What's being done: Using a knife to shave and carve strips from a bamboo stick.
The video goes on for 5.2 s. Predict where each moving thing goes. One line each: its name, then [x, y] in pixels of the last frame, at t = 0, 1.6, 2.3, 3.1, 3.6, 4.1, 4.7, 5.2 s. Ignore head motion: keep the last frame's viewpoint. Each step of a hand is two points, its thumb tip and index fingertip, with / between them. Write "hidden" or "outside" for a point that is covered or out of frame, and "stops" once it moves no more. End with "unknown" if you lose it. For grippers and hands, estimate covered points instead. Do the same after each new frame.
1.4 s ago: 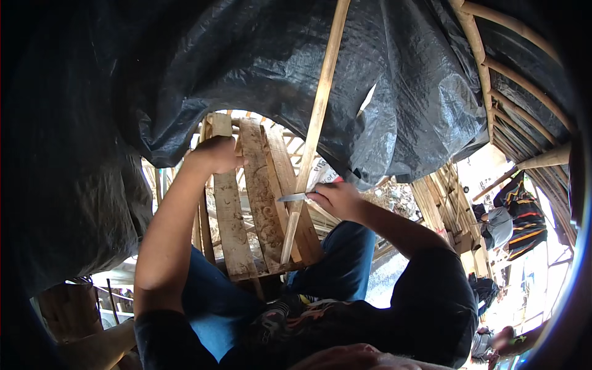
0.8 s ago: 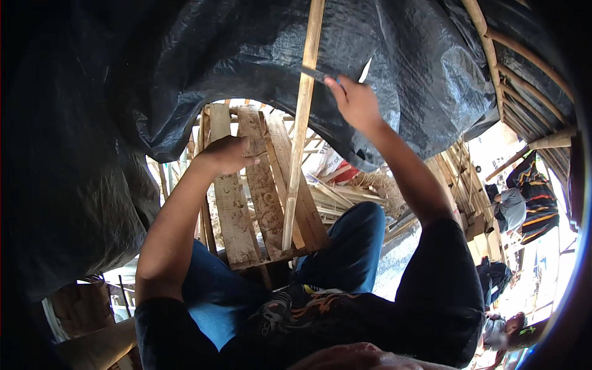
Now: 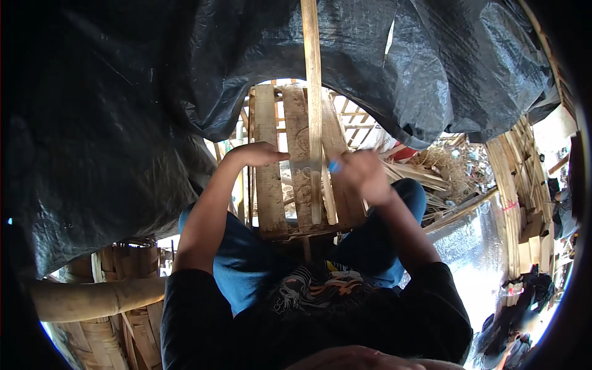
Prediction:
knife with blue handle: [327, 166] [328, 157] [336, 146] [334, 146] [335, 143] [334, 134] [380, 35] outside
long split bamboo stick: [314, 97] [317, 110] [317, 110] [317, 108] [317, 109] [317, 103] [322, 102] [327, 93]
left hand: [284, 159]/[274, 156] [325, 167]/[328, 165] [320, 152]/[329, 157] [323, 152]/[327, 157] [325, 152]/[327, 156] [326, 149]/[326, 156] [330, 150]/[331, 157] [331, 150]/[332, 159]
right hand: [347, 173]/[339, 158] [333, 164]/[335, 147] [338, 155]/[341, 137] [335, 155]/[339, 138] [336, 153]/[340, 135] [343, 135]/[343, 119] [371, 51]/[385, 39] outside

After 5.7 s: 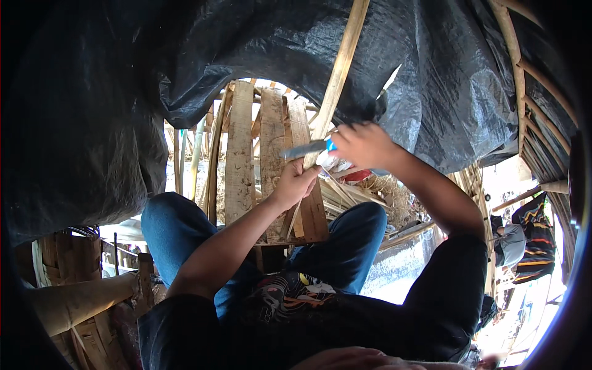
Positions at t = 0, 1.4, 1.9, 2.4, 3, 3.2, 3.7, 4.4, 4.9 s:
knife with blue handle: [325, 145] [479, 27] [382, 62] [372, 75] [403, 23] [410, 22] [361, 176] [359, 176] [364, 176]
long split bamboo stick: [328, 104] [332, 109] [332, 102] [333, 101] [328, 96] [325, 95] [328, 78] [302, 65] [286, 84]
left hand: [318, 164]/[316, 174] [315, 167]/[312, 177] [319, 167]/[318, 175] [319, 165]/[317, 175] [315, 169]/[316, 175] [317, 169]/[318, 175] [303, 176]/[293, 155] [288, 163]/[291, 151] [280, 191]/[282, 183]
right hand: [334, 148]/[344, 136] [457, 26]/[459, 20] [369, 78]/[384, 74] [369, 83]/[385, 77] [401, 33]/[408, 32] [416, 34]/[424, 32] [368, 169]/[358, 169] [360, 182]/[351, 187] [367, 182]/[357, 188]

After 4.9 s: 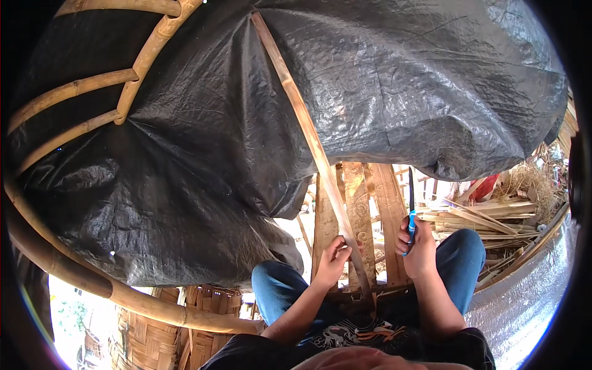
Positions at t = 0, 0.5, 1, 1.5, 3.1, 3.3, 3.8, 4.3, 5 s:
knife with blue handle: [412, 213] [406, 207] [409, 215] [408, 213] [402, 217] [400, 216] [398, 215] [393, 220] [366, 236]
long split bamboo stick: [321, 162] [327, 170] [333, 175] [330, 186] hidden [333, 206] [335, 208] [337, 200] [345, 204]
left hand: [348, 247]/[351, 240] [333, 220]/[331, 213] [342, 197]/[338, 192] [329, 203]/[343, 199] unknown
right hand: [417, 218]/[406, 228] [411, 211]/[402, 221] [412, 216]/[403, 224] [411, 216]/[403, 223] [403, 218]/[391, 227] [404, 218]/[393, 228] [402, 219]/[392, 227] [397, 224]/[388, 232] [367, 240]/[376, 241]

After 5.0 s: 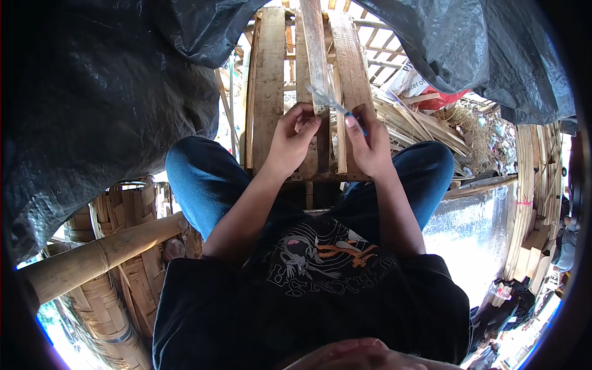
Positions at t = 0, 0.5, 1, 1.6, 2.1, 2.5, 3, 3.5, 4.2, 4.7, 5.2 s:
knife with blue handle: [344, 112] [332, 120] [333, 116] [328, 119] [334, 120] [332, 124] [329, 122] [317, 117] [327, 123] [322, 117] [366, 115]
left hand: [319, 122]/[320, 114] [319, 123]/[332, 134] [323, 120]/[330, 132] [316, 116]/[327, 132] [318, 125]/[331, 130] [321, 127]/[333, 131] [326, 131]/[331, 122] [336, 133]/[332, 120] [343, 135]/[336, 125] [337, 129]/[332, 121] [307, 130]/[329, 120]
right hand: [348, 119]/[353, 121] [333, 134]/[345, 122] [334, 127]/[346, 117] [330, 128]/[344, 123] [339, 135]/[348, 125] [339, 136]/[346, 125] [335, 134]/[347, 125] [322, 129]/[334, 125] [334, 133]/[344, 127] [335, 130]/[341, 121] [362, 124]/[367, 127]

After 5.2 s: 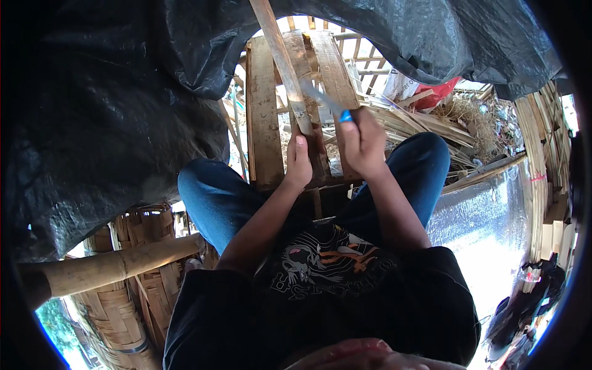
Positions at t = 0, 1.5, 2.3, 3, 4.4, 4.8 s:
knife with blue handle: [340, 112] [327, 108] [335, 93] [329, 110] [320, 16] outside
long split bamboo stick: [287, 72] [288, 60] [280, 57] [285, 60] [265, 14] [265, 14]
left hand: [294, 136]/[316, 126] outside outside outside [281, 75]/[274, 63] [283, 75]/[278, 65]
right hand: [337, 120]/[346, 123] [327, 116]/[329, 114] [333, 98]/[337, 104] [331, 100]/[340, 110] [331, 7]/[338, 3] outside

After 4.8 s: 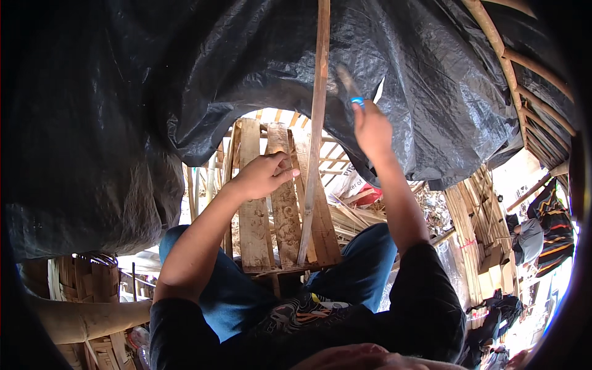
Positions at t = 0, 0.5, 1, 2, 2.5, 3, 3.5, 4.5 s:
knife with blue handle: [355, 97] [352, 170] [347, 168] [345, 182] [322, 194] [317, 198] [309, 208] [329, 189]
long split bamboo stick: [317, 120] [317, 120] [309, 125] [301, 122] [306, 118] [305, 120] [298, 135] [285, 143]
left hand: [298, 174]/[285, 161] [280, 168]/[271, 154] [315, 125]/[310, 84] [258, 150]/[255, 148] [285, 170]/[287, 161] [301, 178]/[302, 170] [294, 188]/[293, 179] [286, 177]/[285, 165]
right hand: [356, 111]/[363, 106] [353, 175]/[355, 178] [351, 174]/[351, 178] [339, 184]/[343, 196] [313, 196]/[306, 202] [310, 202]/[304, 204] [305, 211]/[304, 218] [322, 188]/[312, 194]

